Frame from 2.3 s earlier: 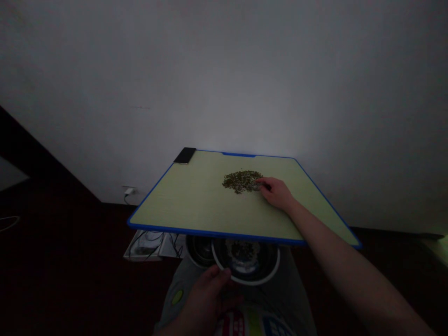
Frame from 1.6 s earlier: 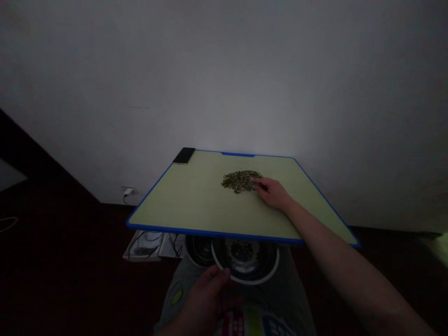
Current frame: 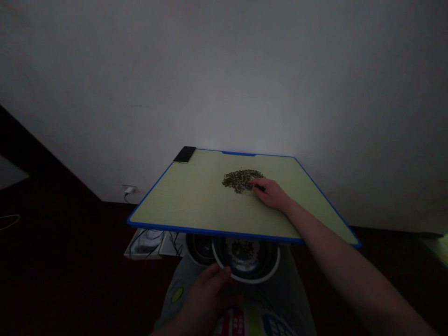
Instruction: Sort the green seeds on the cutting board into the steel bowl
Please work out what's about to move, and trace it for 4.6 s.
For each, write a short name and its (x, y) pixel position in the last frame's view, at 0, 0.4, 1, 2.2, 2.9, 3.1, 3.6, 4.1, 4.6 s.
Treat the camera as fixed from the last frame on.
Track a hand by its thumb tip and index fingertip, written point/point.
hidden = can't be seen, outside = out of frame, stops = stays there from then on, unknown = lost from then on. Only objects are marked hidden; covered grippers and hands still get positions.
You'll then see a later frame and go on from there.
clear plastic protractor: (249, 188) (249, 187) (248, 199) (245, 225) (245, 230) (246, 230) (254, 199) (251, 192) (250, 194)
right hand: (255, 188)/(247, 183) (255, 188)/(246, 183) (254, 196)/(246, 191) (252, 219)/(242, 214) (249, 225)/(238, 221) (252, 225)/(241, 221) (261, 197)/(255, 193) (257, 190)/(252, 186) (256, 191)/(251, 186)

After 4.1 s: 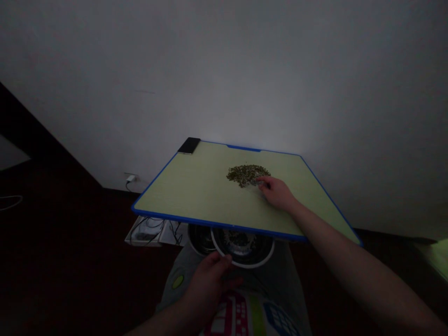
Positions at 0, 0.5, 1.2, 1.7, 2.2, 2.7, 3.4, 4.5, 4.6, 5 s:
clear plastic protractor: (255, 187) (253, 189) (250, 189) (248, 187) (251, 186) (243, 184) (232, 203) (236, 217) (236, 218) (243, 222)
right hand: (260, 185)/(256, 181) (259, 186)/(254, 181) (256, 186)/(251, 181) (255, 185)/(249, 180) (255, 185)/(250, 180) (248, 183)/(241, 178) (237, 199)/(227, 195) (241, 212)/(232, 207) (241, 213)/(231, 208) (248, 218)/(238, 213)

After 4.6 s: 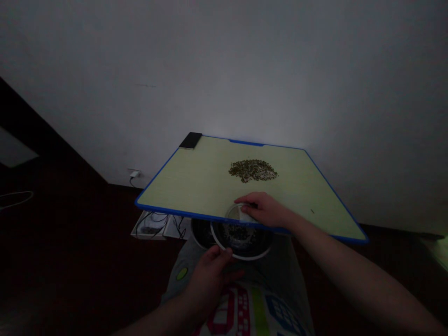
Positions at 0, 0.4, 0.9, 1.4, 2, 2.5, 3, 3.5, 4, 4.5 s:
clear plastic protractor: (238, 213) (246, 217) (250, 184) (261, 177) (263, 176) (262, 175) (260, 180) (261, 177) (258, 181) (256, 181)
right hand: (243, 207)/(234, 203) (251, 213)/(241, 208) (256, 184)/(250, 180) (266, 180)/(261, 174) (269, 178)/(264, 173) (267, 178)/(263, 172) (267, 181)/(260, 175) stops

